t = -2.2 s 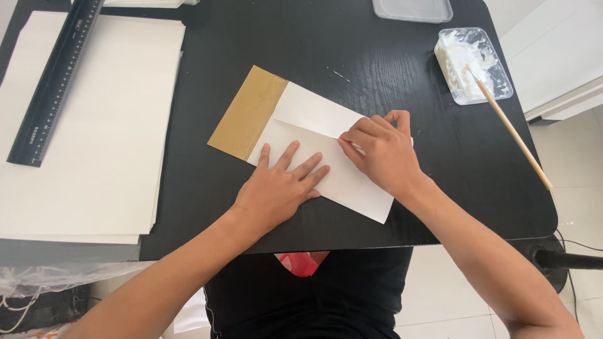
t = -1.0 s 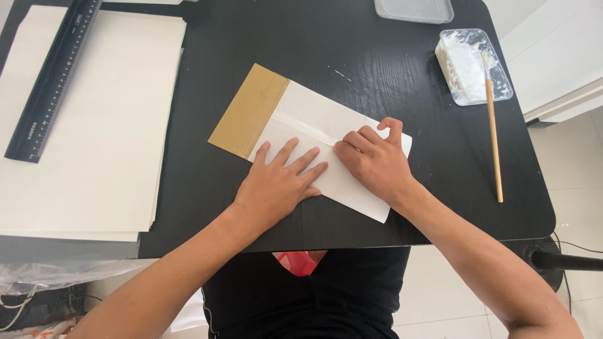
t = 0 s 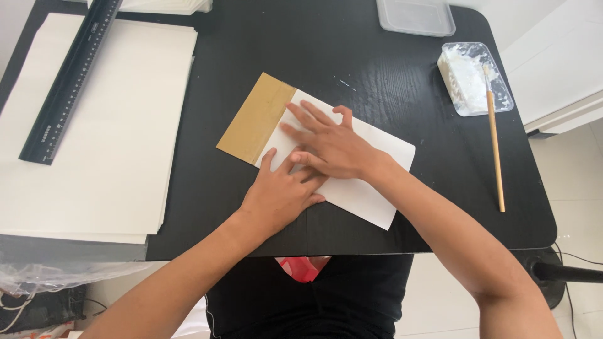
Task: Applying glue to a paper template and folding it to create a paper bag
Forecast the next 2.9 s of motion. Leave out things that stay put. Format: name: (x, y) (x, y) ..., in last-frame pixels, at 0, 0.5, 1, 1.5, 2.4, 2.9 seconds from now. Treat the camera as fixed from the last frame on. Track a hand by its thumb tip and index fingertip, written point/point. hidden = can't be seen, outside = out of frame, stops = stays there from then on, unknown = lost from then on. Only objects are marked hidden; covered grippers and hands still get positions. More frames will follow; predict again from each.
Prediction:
white paper bag wrapped around a brown cardboard template: (318, 150) (318, 150) (317, 145) (321, 147) (313, 135) (311, 135)
wooden glue brush: (494, 138) (494, 138) (494, 138) (494, 138) (524, 109) (498, 113)
left hand: (323, 198)/(324, 175) (321, 196)/(320, 178) (325, 197)/(328, 172) (310, 187)/(294, 154) (279, 109)/(287, 95) (273, 112)/(297, 89)
right hand: (289, 159)/(283, 130) (285, 154)/(277, 117) (322, 191)/(346, 148) (431, 202)/(440, 183) (534, 133)/(537, 126) (514, 134)/(522, 118)

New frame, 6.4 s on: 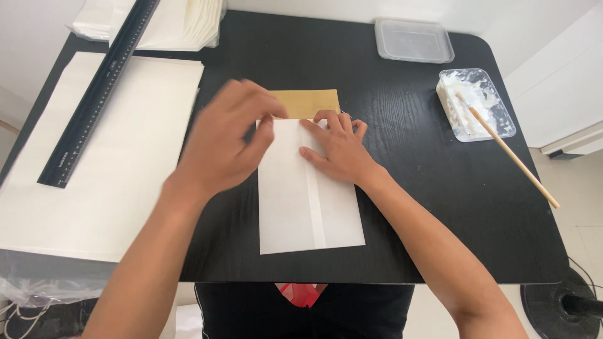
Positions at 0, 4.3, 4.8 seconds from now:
white paper bag wrapped around a brown cardboard template: (307, 166) (297, 156) (297, 156)
left hand: (264, 120)/(279, 120) outside (275, 141)/(278, 124)
right hand: (303, 149)/(301, 126) (302, 139)/(298, 120) (304, 137)/(296, 112)

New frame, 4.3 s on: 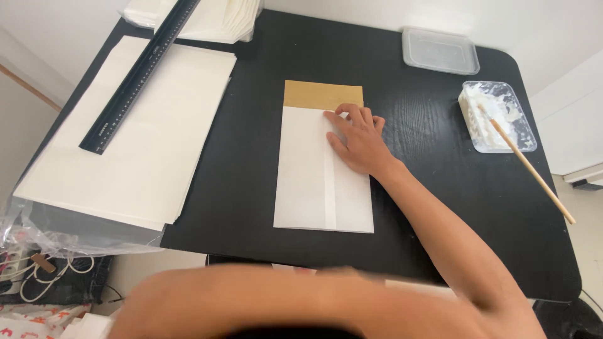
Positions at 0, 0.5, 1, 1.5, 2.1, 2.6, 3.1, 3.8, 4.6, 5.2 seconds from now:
left hand: (460, 335)/outside (306, 133)/(310, 118) (305, 127)/(310, 117) (303, 129)/(309, 120) (301, 124)/(307, 115) (304, 126)/(305, 115) (304, 130)/(312, 123) stops
right hand: (332, 134)/(330, 116) (334, 132)/(329, 108) (332, 138)/(331, 117) (329, 142)/(324, 109) (331, 146)/(325, 114) (325, 149)/(322, 124) (328, 145)/(329, 123) (332, 144)/(330, 122) (323, 149)/(329, 121) (324, 149)/(328, 121)

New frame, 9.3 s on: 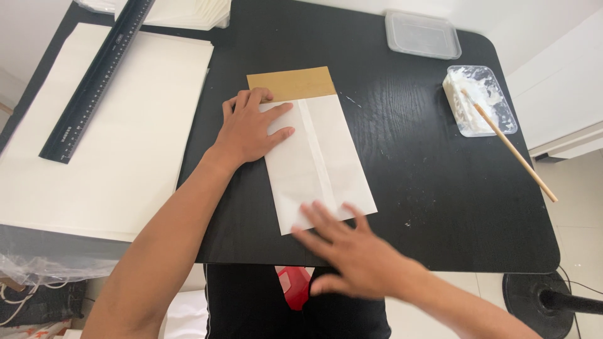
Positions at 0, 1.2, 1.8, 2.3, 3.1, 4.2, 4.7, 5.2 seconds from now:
white paper bag wrapped around a brown cardboard template: (309, 145) (303, 141) (306, 128) stops
left hand: (289, 129)/(290, 109) (285, 124)/(287, 109) (286, 128)/(285, 113) (282, 124)/(286, 112) (268, 119)/(285, 114) (273, 112)/(280, 103) (276, 111)/(279, 102) (279, 117)/(280, 104)
right hand: (310, 293)/(290, 230) (310, 124)/(303, 100) (311, 127)/(306, 106) (310, 127)/(305, 106) (311, 127)/(306, 106) (324, 118)/(318, 109) stops

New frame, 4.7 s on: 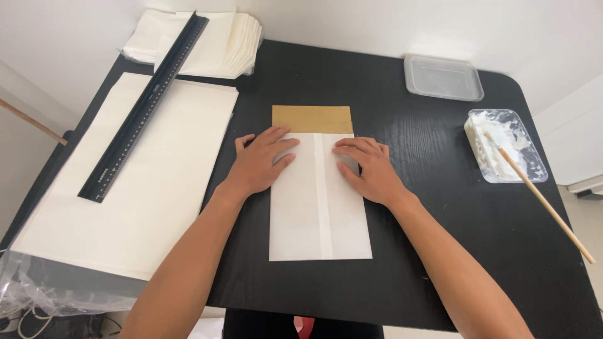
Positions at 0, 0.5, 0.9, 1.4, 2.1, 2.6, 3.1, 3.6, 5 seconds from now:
white paper bag wrapped around a brown cardboard template: (317, 176) (317, 176) (317, 176) (320, 198) (321, 220) (319, 225) (324, 211) (321, 199) (318, 202)
left hand: (293, 155)/(297, 145) (295, 161)/(297, 147) (295, 160)/(297, 148) (295, 161)/(298, 147) (299, 164)/(299, 151) (301, 165)/(300, 152) (300, 166)/(299, 152) (298, 166)/(297, 152) (298, 168)/(298, 157)
right hand: (341, 164)/(333, 153) (342, 166)/(333, 155) (342, 168)/(335, 155) (312, 217)/(309, 177) (283, 290)/(280, 226) outside/(275, 276) (339, 257)/(370, 217) (324, 303)/(338, 248) (301, 322)/(317, 271)

